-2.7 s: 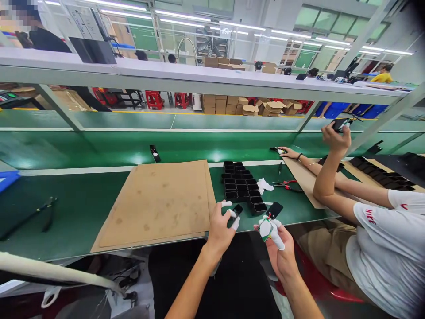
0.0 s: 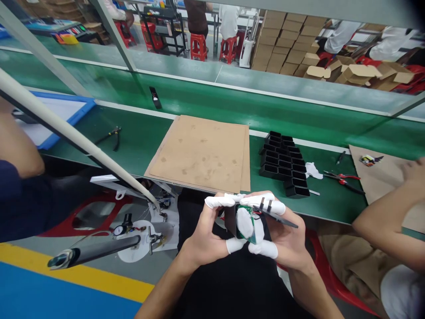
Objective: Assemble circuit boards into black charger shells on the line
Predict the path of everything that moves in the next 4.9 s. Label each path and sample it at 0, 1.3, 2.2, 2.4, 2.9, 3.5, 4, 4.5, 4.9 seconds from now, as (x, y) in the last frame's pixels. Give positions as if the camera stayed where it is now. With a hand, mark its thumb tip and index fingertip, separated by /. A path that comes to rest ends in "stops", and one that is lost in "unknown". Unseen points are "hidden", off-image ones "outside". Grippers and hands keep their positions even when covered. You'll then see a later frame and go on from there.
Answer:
green circuit board with white pad and wired black cap: (246, 222) (228, 203) hidden hidden hidden hidden (228, 170) (226, 170) (225, 169)
black charger shell: (232, 220) (230, 213) (242, 206) (244, 204) (242, 203) (231, 180) (228, 171) (225, 172) (223, 171)
left hand: (247, 241)/(234, 206) (229, 224)/(223, 196) (239, 227)/(229, 199) (243, 219)/(230, 199) (241, 215)/(229, 201) (235, 192)/(221, 178) (224, 182)/(222, 167) (214, 172)/(210, 165) (215, 173)/(212, 167)
right hand: (249, 250)/(252, 206) (243, 234)/(250, 201) (251, 213)/(250, 192) (256, 192)/(247, 189) (250, 192)/(246, 189) (243, 178)/(238, 175) (227, 178)/(231, 165) (224, 180)/(227, 170) (224, 178)/(226, 169)

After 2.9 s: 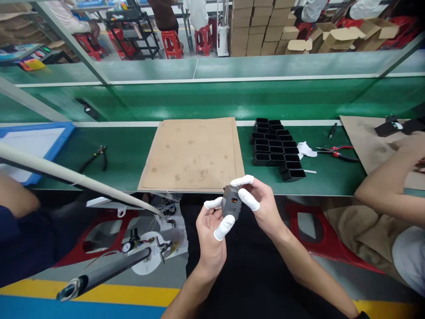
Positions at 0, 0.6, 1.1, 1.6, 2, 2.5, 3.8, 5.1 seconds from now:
black charger shell: (232, 203) (220, 180) (219, 170) (215, 171) (214, 171) (215, 171) (216, 179) (218, 179)
left hand: (231, 216)/(220, 202) (226, 191)/(210, 179) (216, 182)/(211, 167) (204, 174)/(200, 167) (206, 174)/(202, 168) (203, 174)/(200, 169) (201, 169)/(200, 167) (199, 171)/(200, 168)
right hand: (237, 190)/(234, 187) (232, 175)/(227, 173) (219, 176)/(221, 163) (217, 179)/(218, 169) (216, 178)/(217, 167) (217, 178)/(218, 165) (221, 185)/(214, 175) (227, 188)/(215, 185)

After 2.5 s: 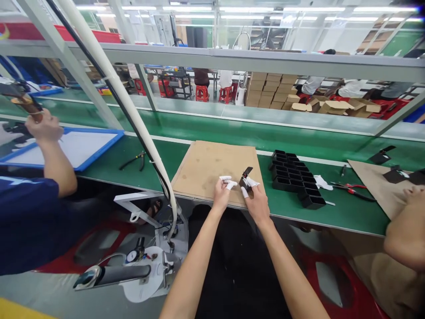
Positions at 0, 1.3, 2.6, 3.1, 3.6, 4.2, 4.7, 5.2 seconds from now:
green circuit board with white pad and wired black cap: (246, 181) (249, 185) (247, 187) (248, 183) (250, 190) stops
black charger shell: (244, 183) (248, 187) (247, 189) (248, 186) (248, 190) stops
right hand: (245, 189)/(246, 179) (251, 194)/(247, 182) (255, 199)/(244, 194) (256, 197)/(248, 187) (253, 197)/(246, 189) (252, 199)/(246, 190) (250, 201)/(244, 194) (246, 198)/(252, 186)

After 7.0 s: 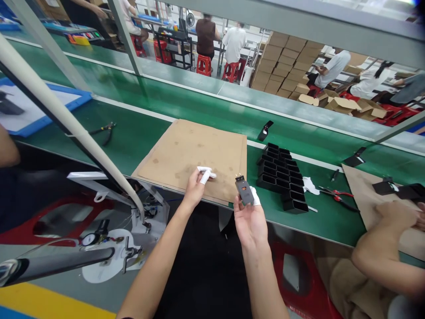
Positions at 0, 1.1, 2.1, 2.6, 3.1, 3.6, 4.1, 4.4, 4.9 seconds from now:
green circuit board with white pad and wired black cap: hidden (226, 184) (229, 180) (231, 176) (225, 181) (225, 182) (226, 182) (226, 181) hidden
black charger shell: (245, 192) (225, 187) (226, 184) (227, 180) (223, 185) (223, 185) (224, 185) (225, 185) (245, 186)
right hand: (252, 189)/(249, 187) (227, 194)/(226, 184) (228, 191)/(228, 184) (228, 189)/(228, 183) (224, 190)/(224, 181) (225, 191)/(224, 185) (225, 192)/(227, 182) (224, 190)/(230, 178) (253, 186)/(251, 181)

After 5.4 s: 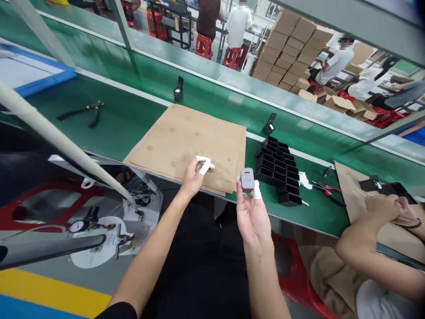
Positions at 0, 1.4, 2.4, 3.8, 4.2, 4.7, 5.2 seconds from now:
black charger shell: (247, 179) (223, 177) (223, 176) (254, 173) (243, 172) (227, 175) (228, 176)
right hand: (257, 182)/(250, 178) (225, 181)/(224, 176) (222, 180)/(226, 170) (268, 178)/(257, 173) (251, 177)/(253, 172) (227, 183)/(230, 174) (245, 184)/(243, 196)

